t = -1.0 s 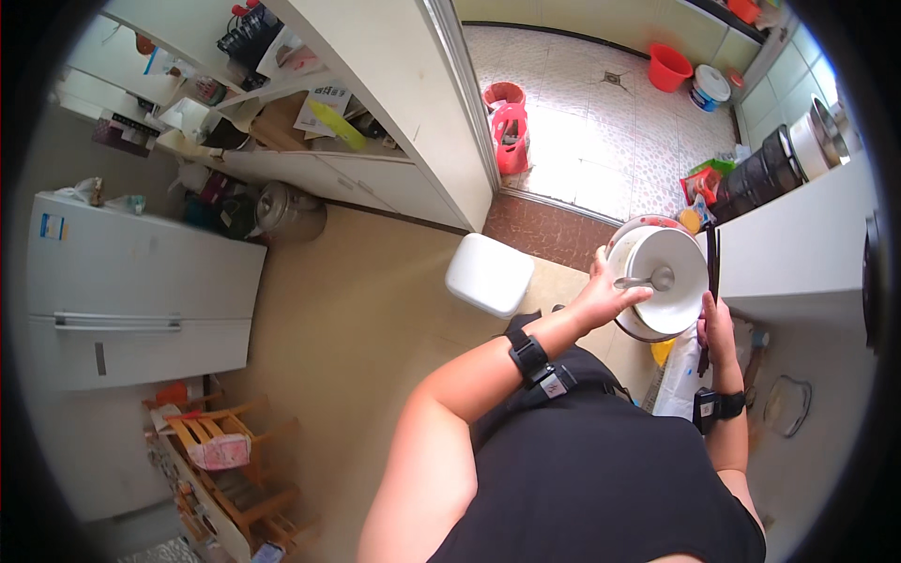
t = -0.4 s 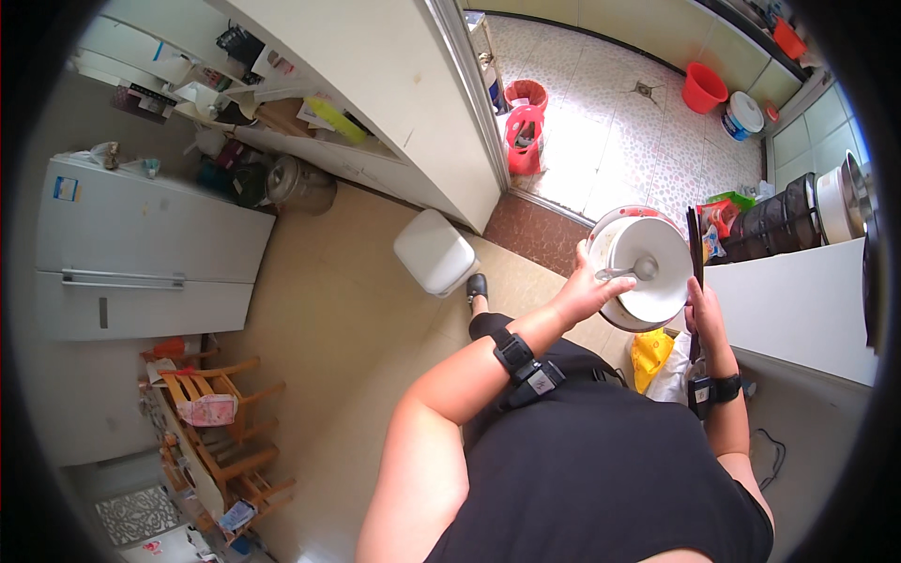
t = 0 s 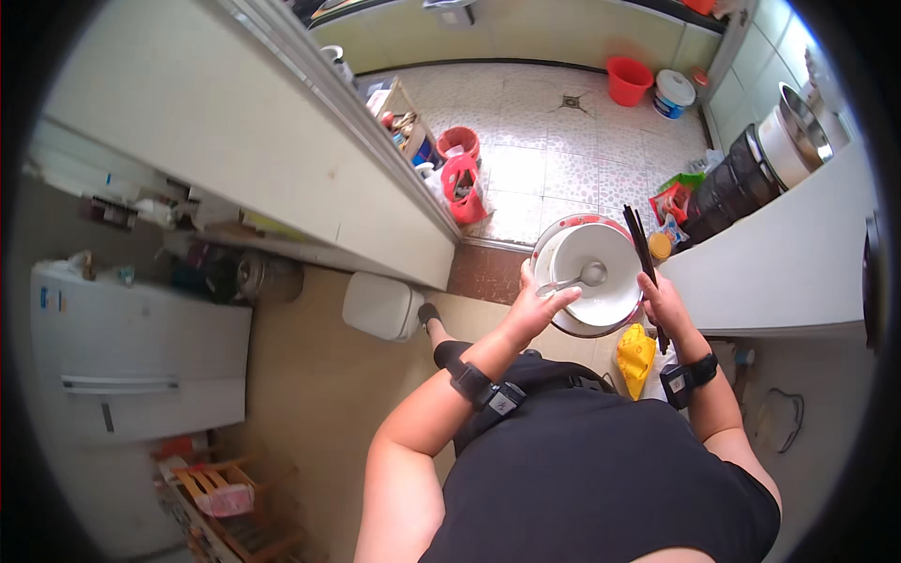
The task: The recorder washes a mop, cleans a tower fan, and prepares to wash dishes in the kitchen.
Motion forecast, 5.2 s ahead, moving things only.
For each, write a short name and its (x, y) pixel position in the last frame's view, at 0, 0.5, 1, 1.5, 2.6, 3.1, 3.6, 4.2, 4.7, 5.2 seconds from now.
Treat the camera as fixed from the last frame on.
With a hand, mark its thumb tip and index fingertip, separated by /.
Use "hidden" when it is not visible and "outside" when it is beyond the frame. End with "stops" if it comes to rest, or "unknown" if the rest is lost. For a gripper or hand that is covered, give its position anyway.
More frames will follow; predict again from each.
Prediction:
white bowl: (597, 273) (622, 220) (628, 99) (610, 29) outside outside outside outside outside outside
metal spoon: (577, 279) (606, 218) (612, 94) (598, 25) outside outside outside outside outside outside
stack of red-rimmed floral plates: (586, 274) (615, 221) (621, 100) (605, 32) outside outside outside outside stops
bunch of dark chopsticks: (646, 270) (666, 229) (667, 116) (639, 39) outside outside outside stops
left hand: (575, 293)/(545, 260) (600, 223)/(578, 204) (606, 88)/(594, 91) (595, 22)/(583, 26) outside outside outside outside outside outside
right hand: (640, 275)/(633, 277) (659, 230)/(655, 237) (658, 109)/(657, 125) (632, 35)/(633, 46) outside outside outside outside stops

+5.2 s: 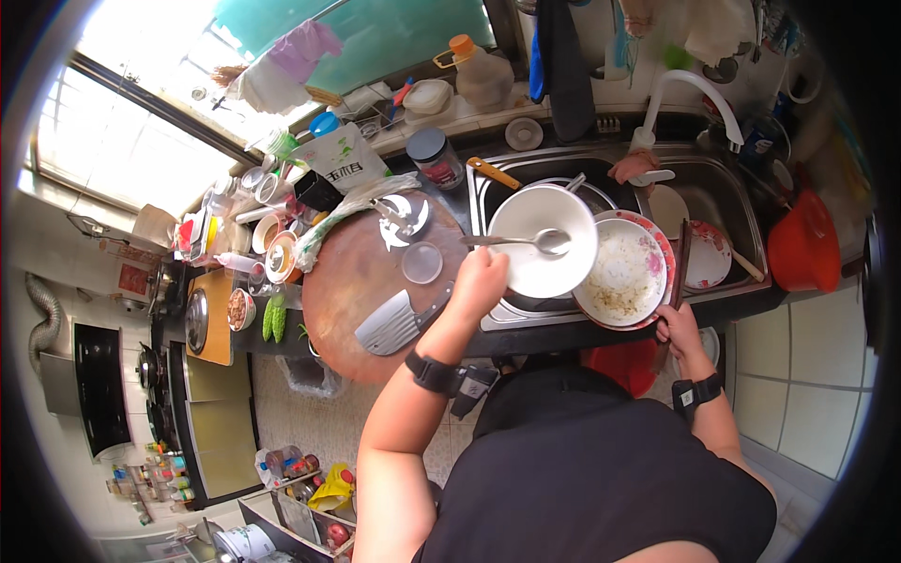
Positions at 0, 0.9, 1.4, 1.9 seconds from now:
white bowl: (542, 241) (437, 290) (403, 309) (398, 312)
metal spoon: (521, 241) (424, 293) (394, 310) (389, 312)
stack of red-rimmed floral plates: (622, 270) (621, 266) (616, 270) (685, 269)
bunch of dark chopsticks: (677, 284) (678, 288) (674, 290) (728, 312)
left hand: (499, 256)/(497, 268) (409, 308)/(414, 315) (374, 325)/(376, 338) (339, 336)/(328, 346)
right hand: (657, 307)/(657, 311) (661, 305)/(661, 308) (654, 308)/(651, 314) (709, 319)/(707, 314)

